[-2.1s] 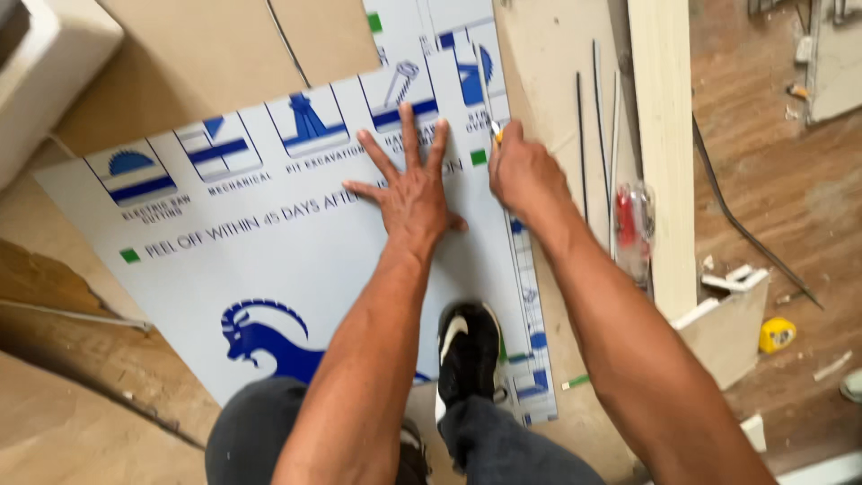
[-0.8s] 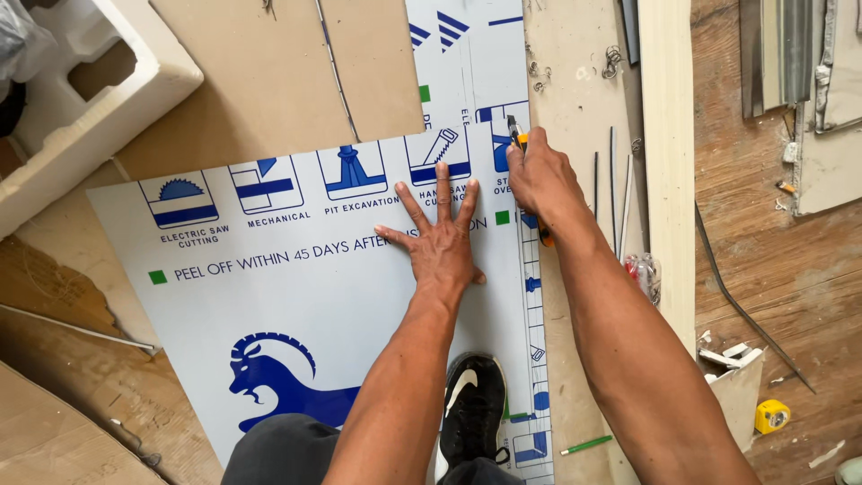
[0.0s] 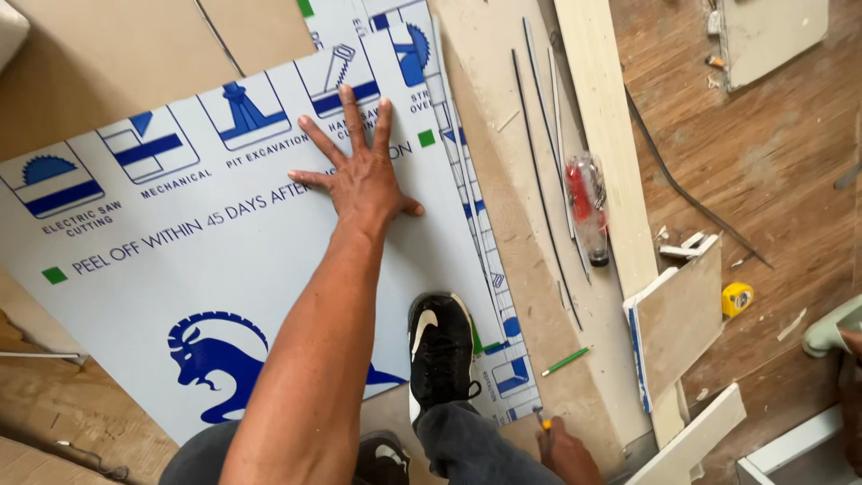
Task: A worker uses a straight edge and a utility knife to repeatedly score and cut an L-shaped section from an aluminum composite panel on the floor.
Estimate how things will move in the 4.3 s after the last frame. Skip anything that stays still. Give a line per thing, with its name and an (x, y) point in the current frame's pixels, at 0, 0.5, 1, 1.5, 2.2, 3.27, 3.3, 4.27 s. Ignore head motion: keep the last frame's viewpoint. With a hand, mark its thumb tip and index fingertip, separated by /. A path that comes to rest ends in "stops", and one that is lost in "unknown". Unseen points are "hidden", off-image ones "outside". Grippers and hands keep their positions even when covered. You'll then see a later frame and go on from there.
yellow and black utility knife: (547, 428) (502, 291) (507, 301) (509, 315) (542, 333) (557, 350) stops
composite panel with full blue ibex and green letters: (256, 267) (256, 267) (256, 267) (256, 267) (256, 267) (279, 308) (279, 306) (259, 413)
thin pale panel offcut strip: (465, 202) (464, 191) (467, 185) (473, 193) (491, 195) stops
left hand: (422, 207)/(386, 94) (421, 209)/(383, 95) (418, 207)/(381, 94) (422, 206)/(383, 92) (418, 210)/(379, 97) (204, 424)/(175, 432) (195, 424)/(175, 432) outside
right hand: (536, 423)/(546, 426) (494, 293)/(504, 295) (496, 301)/(509, 308) (501, 320)/(513, 320) (527, 335)/(542, 330) (475, 329)/(494, 305) (474, 328)/(495, 304) (472, 282)/(493, 256)

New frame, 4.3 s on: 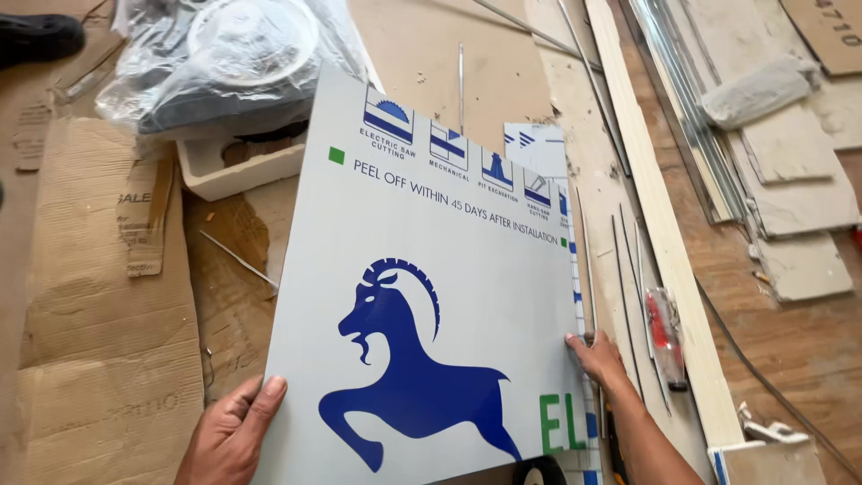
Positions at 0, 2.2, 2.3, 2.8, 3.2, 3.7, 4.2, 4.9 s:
composite panel with full blue ibex and green letters: (438, 296) (472, 341) (446, 322) (444, 300) (444, 300) hidden hidden hidden
composite panel with partial blue ibex head: hidden hidden hidden hidden (353, 213) (440, 296) (430, 296) (422, 300)
right hand: (571, 333)/(587, 333) (345, 394)/(303, 285) (298, 350)/(261, 271) (448, 320)/(455, 308) (536, 331)/(528, 328) (570, 328)/(597, 324) (565, 364)/(588, 350) (558, 362)/(575, 354)

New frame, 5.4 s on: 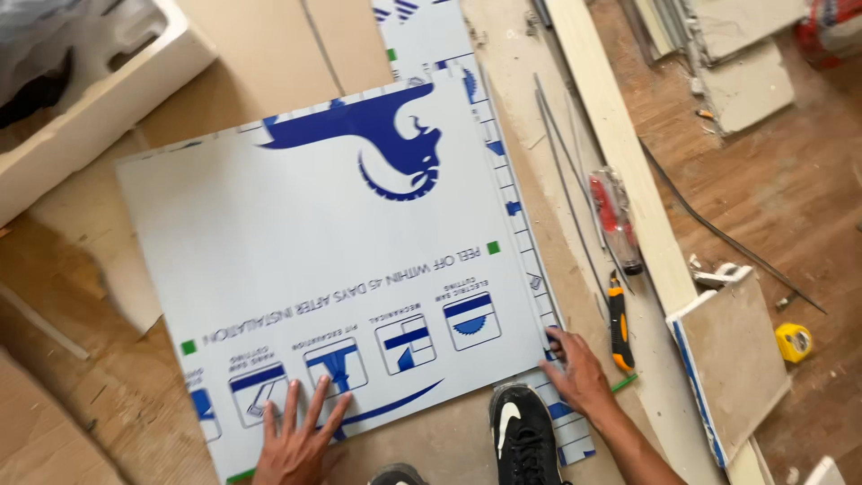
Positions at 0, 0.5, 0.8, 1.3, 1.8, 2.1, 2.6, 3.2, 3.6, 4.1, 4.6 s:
composite panel with partial blue ibex head: (337, 265) (333, 261) (330, 266) (328, 258) (333, 262) (331, 261) (327, 253) (328, 255) (336, 251) (369, 260) (341, 254)
left hand: (350, 456)/(342, 394) (341, 434)/(346, 400) (337, 431)/(331, 392) (232, 392)/(180, 380) (233, 391)/(181, 381) (234, 394)/(185, 376) (304, 438)/(263, 374) (280, 461)/(250, 398) (273, 438)/(226, 383) (185, 272)/(140, 278) (182, 269)/(139, 273)
right hand: (538, 363)/(544, 325) (542, 358)/(544, 319) (538, 355)/(540, 329) (527, 339)/(541, 327) (530, 341)/(543, 329) (533, 343)/(543, 330) (545, 355)/(543, 328) (543, 354)/(540, 332) (537, 350)/(539, 328) (494, 225)/(507, 203) (494, 213)/(502, 193)

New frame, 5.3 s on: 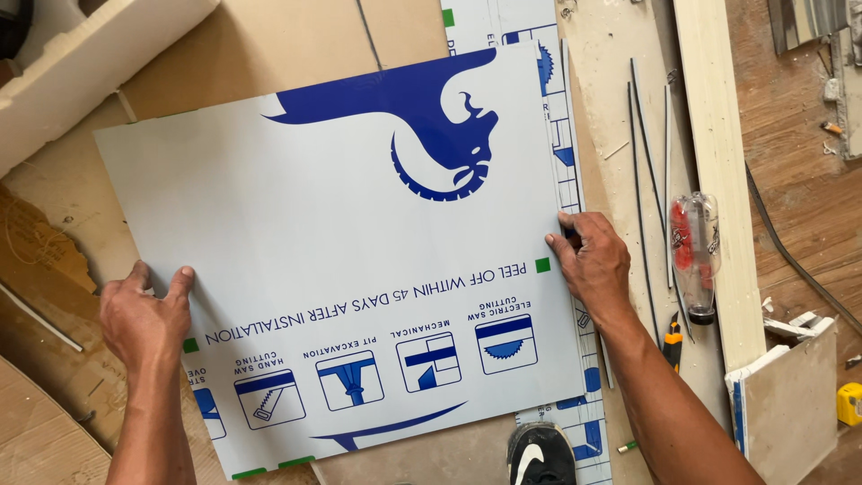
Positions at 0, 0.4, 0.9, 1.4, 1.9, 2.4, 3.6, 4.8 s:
composite panel with partial blue ibex head: (357, 259) (350, 267) (361, 263) (385, 243) (376, 263) (367, 257) (355, 239) (353, 257)
left hand: (185, 268)/(138, 266) (196, 275)/(137, 270) (266, 462)/(222, 435) (233, 481)/(217, 448) (238, 484)/(222, 449) (216, 309)/(164, 271) (213, 213)/(149, 217) (192, 219)/(134, 240)
right hand: (552, 237)/(562, 217) (552, 236)/(562, 224) (565, 311)/(572, 276) (577, 401)/(583, 343) (574, 404)/(578, 349) (562, 333)/(577, 300) (570, 356)/(593, 325) (579, 382)/(586, 369)

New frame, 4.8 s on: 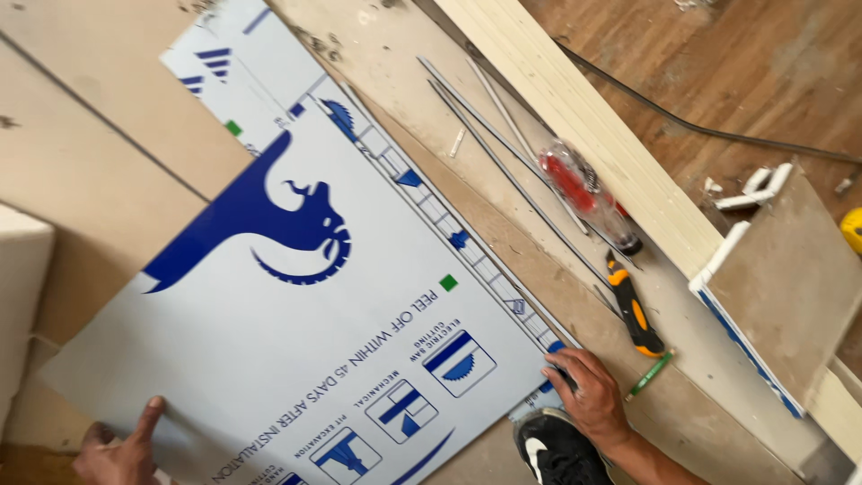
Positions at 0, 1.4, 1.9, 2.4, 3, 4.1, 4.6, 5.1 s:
yellow and black utility knife: (632, 307) (632, 307) (632, 307) (632, 307) (648, 330) (377, 137) (353, 123) (347, 120)
composite panel with partial blue ibex head: (310, 350) (323, 335) (324, 330) (322, 328) (280, 355) stops
left hand: (159, 396)/(126, 436) (310, 157)/(285, 134) (312, 158)/(290, 132) (326, 171)/(299, 133) (438, 322)/(384, 245) (360, 223)/(307, 148) stops
right hand: (546, 372)/(548, 357) (550, 400)/(541, 392) (550, 393)/(542, 393) (554, 393)/(549, 395) (654, 365)/(673, 348) (342, 125)/(367, 113) (323, 119)/(349, 113) (317, 109)/(351, 113)

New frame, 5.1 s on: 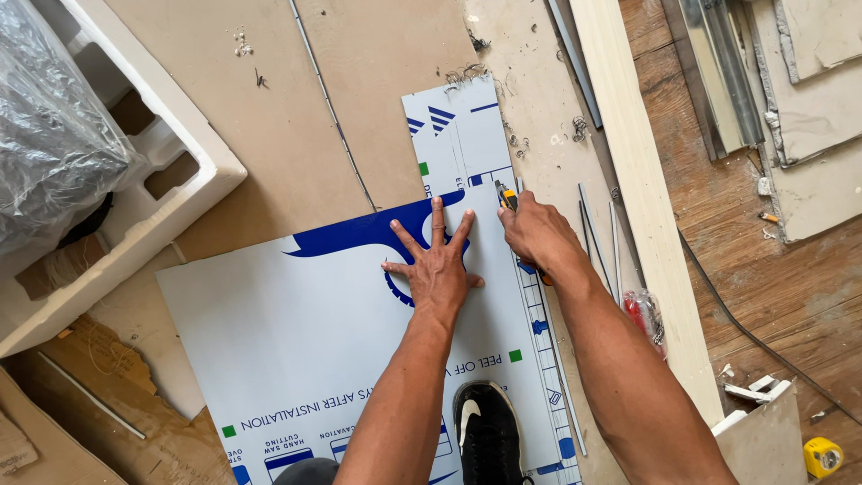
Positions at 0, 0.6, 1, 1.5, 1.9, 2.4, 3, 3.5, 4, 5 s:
yellow and black utility knife: (516, 216) (542, 236) (523, 215) (515, 205) (510, 195) (535, 322) (573, 479) (545, 243) (514, 206) outside
right hand: (510, 207)/(521, 212) (533, 205)/(530, 228) (516, 204)/(525, 212) (509, 201)/(519, 206) (504, 203)/(520, 198) (530, 332)/(544, 332) outside (536, 248)/(545, 256) (509, 199)/(519, 206) outside

